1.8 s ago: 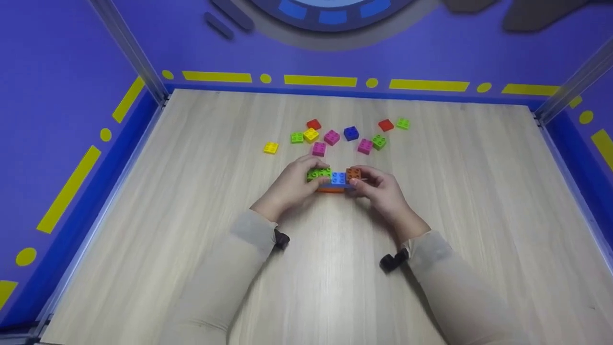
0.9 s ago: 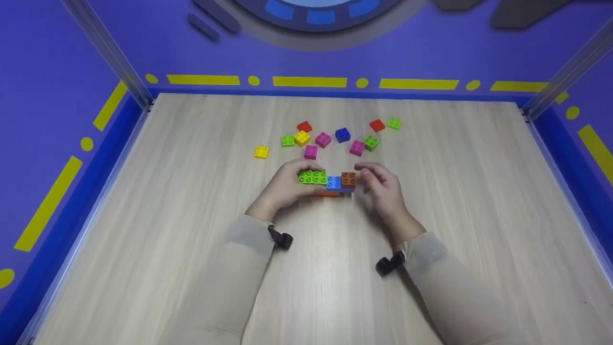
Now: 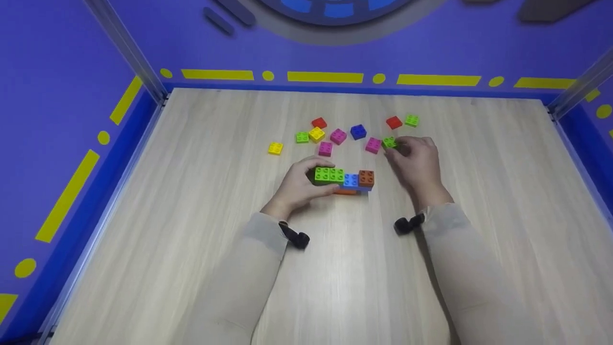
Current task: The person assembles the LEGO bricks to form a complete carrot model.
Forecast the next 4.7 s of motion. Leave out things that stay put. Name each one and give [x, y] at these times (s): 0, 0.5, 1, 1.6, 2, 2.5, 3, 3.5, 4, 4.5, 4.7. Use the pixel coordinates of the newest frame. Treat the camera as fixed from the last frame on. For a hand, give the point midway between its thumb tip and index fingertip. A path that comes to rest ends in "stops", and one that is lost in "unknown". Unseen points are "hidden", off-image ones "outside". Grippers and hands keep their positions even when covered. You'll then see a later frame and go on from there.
lime green square brick: [389, 143] [390, 143] [385, 141] [371, 148] [354, 165] [353, 171] stops
left hand: [341, 180] [337, 180] [336, 180] [336, 180] [337, 180] [338, 180] [337, 180] [337, 180] [337, 181] [337, 180] [332, 170]
right hand: [394, 149] [396, 149] [392, 147] [379, 154] [362, 168] [359, 173] [357, 176] [354, 179] [353, 179] [361, 182] [363, 183]

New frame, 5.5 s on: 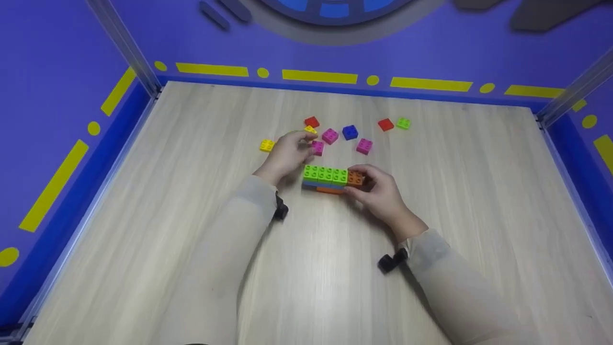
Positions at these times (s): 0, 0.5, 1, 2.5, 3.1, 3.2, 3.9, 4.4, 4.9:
pink square brick: [317, 148] [317, 149] [318, 146] [318, 165] stops
left hand: [319, 147] [321, 153] [321, 149] [323, 169] [324, 168] [324, 168] [324, 167] [323, 172] [323, 172]
right hand: [349, 183] [350, 184] [350, 181] [350, 178] [350, 178] [351, 178] [351, 177] [376, 155] [370, 157]

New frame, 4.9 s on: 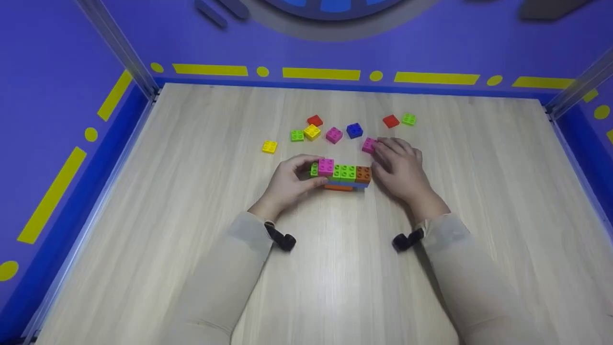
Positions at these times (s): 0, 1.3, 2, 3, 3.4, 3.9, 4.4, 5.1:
pink square brick: [369, 145] [364, 163] [357, 168] stops
left hand: [329, 173] [328, 173] [329, 173] [330, 173] [331, 173] [331, 173] [331, 173] [319, 140]
right hand: [376, 156] [371, 166] [364, 171] [360, 173] [363, 169] [360, 170] stops

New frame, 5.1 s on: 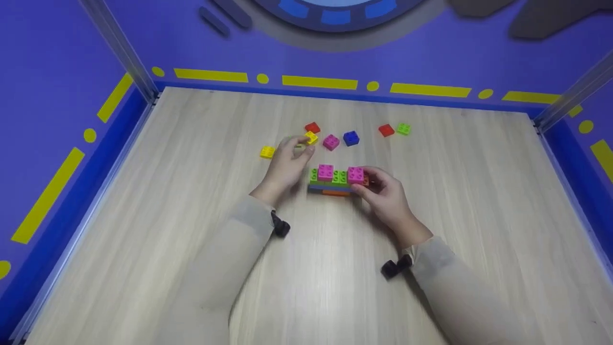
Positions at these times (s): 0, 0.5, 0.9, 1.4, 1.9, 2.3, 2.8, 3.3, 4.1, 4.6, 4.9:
yellow square brick: [310, 138] [309, 137] [314, 139] [317, 138] [329, 142] [336, 152] [339, 163] [342, 169] stops
left hand: [316, 147] [316, 138] [316, 142] [322, 141] [333, 146] [341, 156] [343, 168] [346, 173] stops

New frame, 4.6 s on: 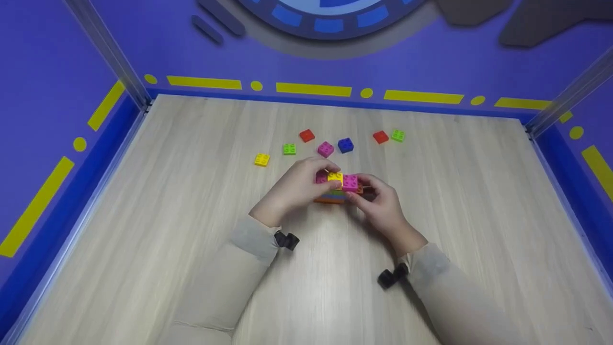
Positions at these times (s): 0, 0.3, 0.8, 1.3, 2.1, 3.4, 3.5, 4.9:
dark blue square brick: [346, 145] [346, 145] [346, 145] [346, 145] [346, 145] [346, 149] [347, 149] [351, 168]
right hand: [352, 189] [351, 189] [351, 188] [351, 189] [366, 149] [353, 155] [355, 154] [360, 172]

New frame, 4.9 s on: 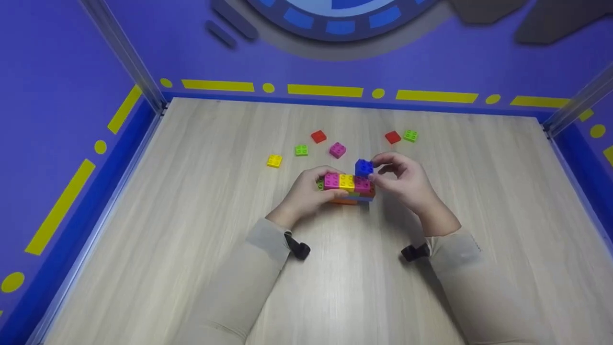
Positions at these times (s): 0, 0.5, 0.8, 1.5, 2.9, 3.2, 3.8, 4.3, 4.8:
dark blue square brick: [364, 169] [357, 177] stops
left hand: [349, 187] [349, 187] [348, 187] [349, 187] [348, 188] [339, 159] [343, 152] [341, 156] [335, 150]
right hand: [373, 173] [363, 181] [362, 182] [360, 180] [362, 186] stops

